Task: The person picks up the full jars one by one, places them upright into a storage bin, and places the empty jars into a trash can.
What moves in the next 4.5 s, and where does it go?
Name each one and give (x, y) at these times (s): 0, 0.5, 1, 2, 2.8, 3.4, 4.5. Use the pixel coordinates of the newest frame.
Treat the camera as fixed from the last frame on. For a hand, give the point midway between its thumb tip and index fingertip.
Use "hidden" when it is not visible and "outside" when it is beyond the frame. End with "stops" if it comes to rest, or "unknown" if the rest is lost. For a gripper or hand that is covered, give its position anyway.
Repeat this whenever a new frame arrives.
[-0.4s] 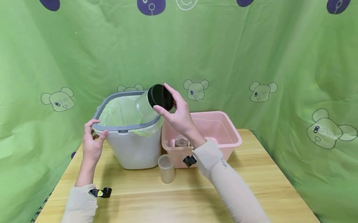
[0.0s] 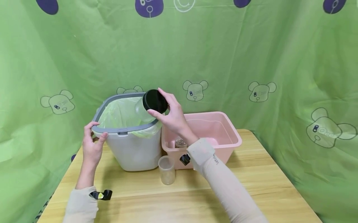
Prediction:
clear jar with black lid: (152, 106) (148, 112) (146, 115) hidden hidden hidden hidden
empty clear jar with clear lid: (167, 170) (167, 170) (167, 170) (167, 170) (167, 170) (166, 175) (153, 159)
right hand: (164, 99) (156, 106) (154, 109) (159, 112) (171, 163) (171, 168) (169, 149)

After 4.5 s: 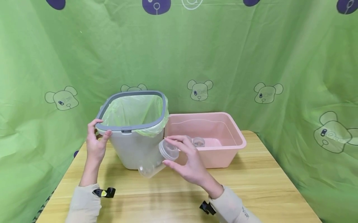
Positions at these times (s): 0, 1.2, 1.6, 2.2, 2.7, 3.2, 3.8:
empty clear jar with clear lid: (158, 159) (149, 105) (145, 109) (144, 113) (144, 114) (146, 115) (149, 119)
right hand: (174, 150) (169, 103) (163, 107) (159, 108) stops

